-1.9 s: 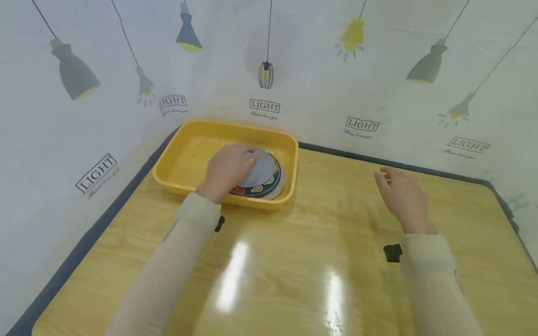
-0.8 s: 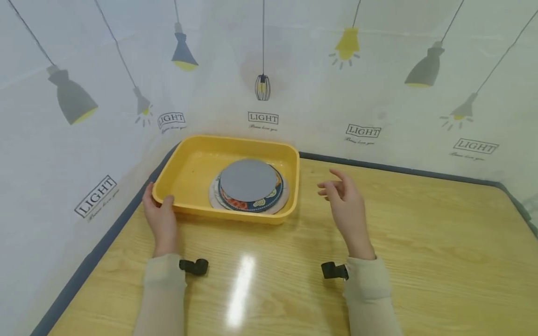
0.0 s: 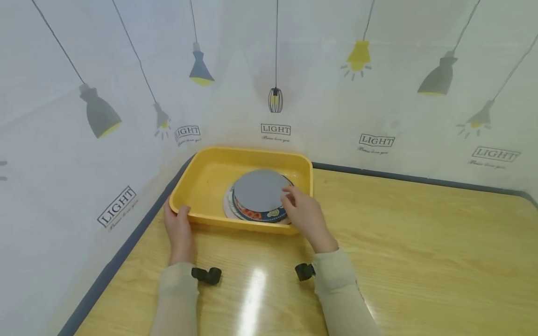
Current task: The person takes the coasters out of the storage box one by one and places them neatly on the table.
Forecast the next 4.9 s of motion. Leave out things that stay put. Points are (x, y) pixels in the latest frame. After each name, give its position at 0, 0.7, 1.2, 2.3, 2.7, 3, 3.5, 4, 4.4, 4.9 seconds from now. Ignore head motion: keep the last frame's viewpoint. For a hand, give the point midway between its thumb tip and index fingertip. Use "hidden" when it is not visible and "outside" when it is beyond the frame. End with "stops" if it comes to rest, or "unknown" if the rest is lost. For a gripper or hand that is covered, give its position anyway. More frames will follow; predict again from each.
right hand: (282, 190) (274, 209) (269, 202) (266, 188) (271, 191) (276, 188) (283, 182) (279, 185) stops

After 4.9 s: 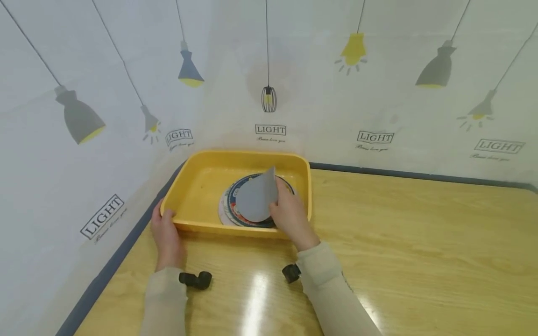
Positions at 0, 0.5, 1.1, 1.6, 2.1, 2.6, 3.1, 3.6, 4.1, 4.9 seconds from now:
plain gray round coaster: (256, 197) (257, 196) (256, 184) (256, 179) (272, 184) (303, 196) (306, 203) (309, 205) (318, 208) (362, 209)
right hand: (276, 187) (276, 186) (281, 181) (283, 180) (301, 186) (331, 197) (329, 207) (329, 209) (345, 213) (388, 217)

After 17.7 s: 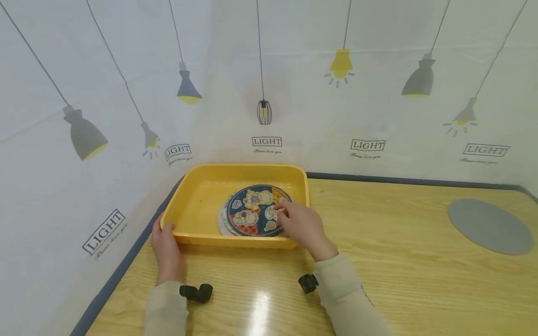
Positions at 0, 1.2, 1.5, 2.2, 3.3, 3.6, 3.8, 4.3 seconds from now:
right hand: (276, 209) (276, 222) (276, 217) (274, 223) (274, 211) stops

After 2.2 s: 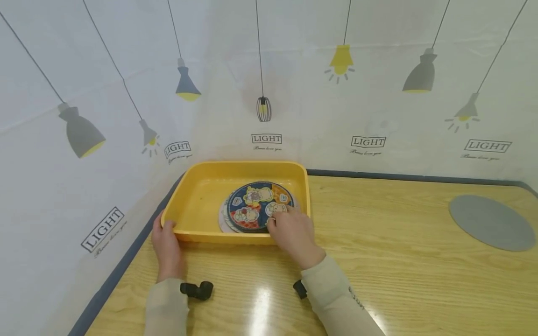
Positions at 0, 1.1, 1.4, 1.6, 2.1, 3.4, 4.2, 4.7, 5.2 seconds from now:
blue cartoon-print round coaster: (261, 205) (260, 200) (260, 199) (261, 201) (261, 201) (264, 202) (269, 199) stops
right hand: (275, 221) (275, 208) (275, 206) (274, 209) (275, 207) (280, 203) (290, 202) stops

